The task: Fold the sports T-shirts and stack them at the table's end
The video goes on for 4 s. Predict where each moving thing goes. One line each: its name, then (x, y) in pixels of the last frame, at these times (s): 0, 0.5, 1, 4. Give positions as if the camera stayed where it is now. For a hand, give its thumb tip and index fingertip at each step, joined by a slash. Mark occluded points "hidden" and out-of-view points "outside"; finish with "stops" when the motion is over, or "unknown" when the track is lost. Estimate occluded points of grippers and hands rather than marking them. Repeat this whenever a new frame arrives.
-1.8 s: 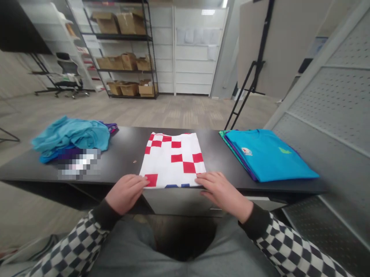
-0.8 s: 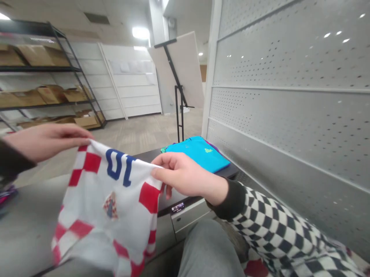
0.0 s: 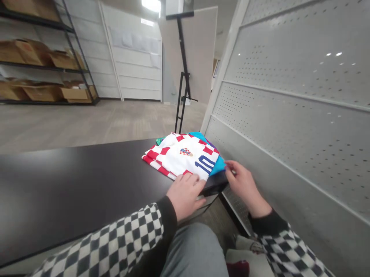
red and white checkered jersey: (184, 155) (173, 147) (190, 143) (145, 149)
left hand: (202, 198)/(201, 187) (187, 158)/(188, 161) (154, 74)/(151, 83) (51, 196)/(57, 183)
right hand: (224, 169)/(220, 164) (218, 142)/(212, 142) (224, 89)/(228, 97) unknown

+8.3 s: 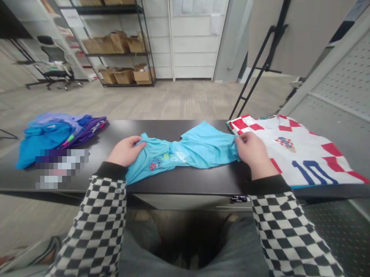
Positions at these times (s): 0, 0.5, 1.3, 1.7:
light blue T-shirt: (182, 152) (198, 165) (223, 167) (218, 167)
left hand: (144, 143)/(144, 144) (159, 140)/(162, 137) (169, 143)/(171, 151) (153, 167)/(155, 164)
right hand: (235, 139)/(235, 141) (213, 151)/(213, 131) (263, 117)/(263, 128) (296, 112)/(290, 124)

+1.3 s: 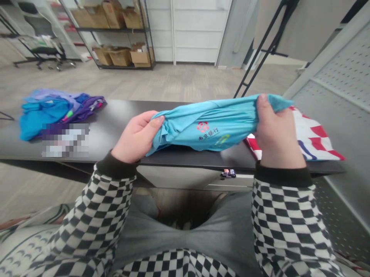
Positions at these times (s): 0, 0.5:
left hand: (165, 112)/(167, 124) (151, 141)/(153, 139)
right hand: (257, 92)/(256, 105) (289, 87)/(281, 100)

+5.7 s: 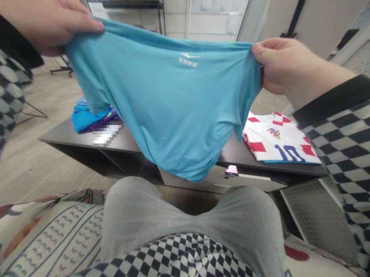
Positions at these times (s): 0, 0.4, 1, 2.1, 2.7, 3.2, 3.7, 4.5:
light blue T-shirt: hidden (177, 116) (176, 145) (178, 145) (180, 141) (178, 142) (177, 142) (169, 141)

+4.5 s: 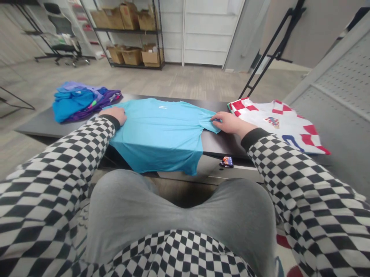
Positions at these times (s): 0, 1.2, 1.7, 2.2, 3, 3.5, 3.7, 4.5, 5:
light blue T-shirt: (162, 132) (164, 132) (159, 131) (160, 131) (159, 127) (160, 127) (158, 124) (172, 135) (173, 131)
smartphone: hidden (91, 124) (87, 124) (86, 124) stops
right hand: (214, 123)/(210, 121) (213, 120)/(212, 116) (213, 120)/(212, 117) (211, 112)/(212, 112) (208, 117)/(212, 117) (211, 113)/(216, 113) (212, 113)/(217, 112) (201, 122)/(201, 111) (201, 120)/(201, 110)

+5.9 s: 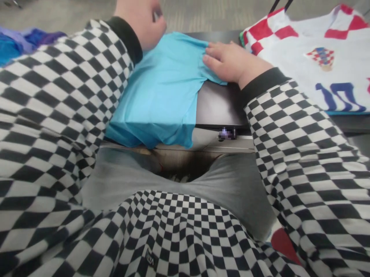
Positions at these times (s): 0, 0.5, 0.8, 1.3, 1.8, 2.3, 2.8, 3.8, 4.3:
light blue T-shirt: (162, 91) (145, 90) (149, 90) (156, 100) (156, 104) (159, 105) (157, 102) (158, 102) (160, 104)
left hand: (164, 23)/(157, 20) (85, 78)/(75, 66) (89, 80)/(82, 73) (101, 59)/(93, 54) (115, 54)/(110, 51) (138, 53)/(131, 42) (134, 46)/(127, 34) (146, 52)/(143, 34) (138, 54)/(133, 44)
right hand: (201, 63)/(202, 54) (208, 73)/(208, 54) (193, 55)/(194, 41) (184, 77)/(187, 62) (182, 63)/(184, 52) (177, 56)/(181, 43) (178, 50)/(180, 38) (172, 51)/(175, 42) (191, 49)/(195, 37)

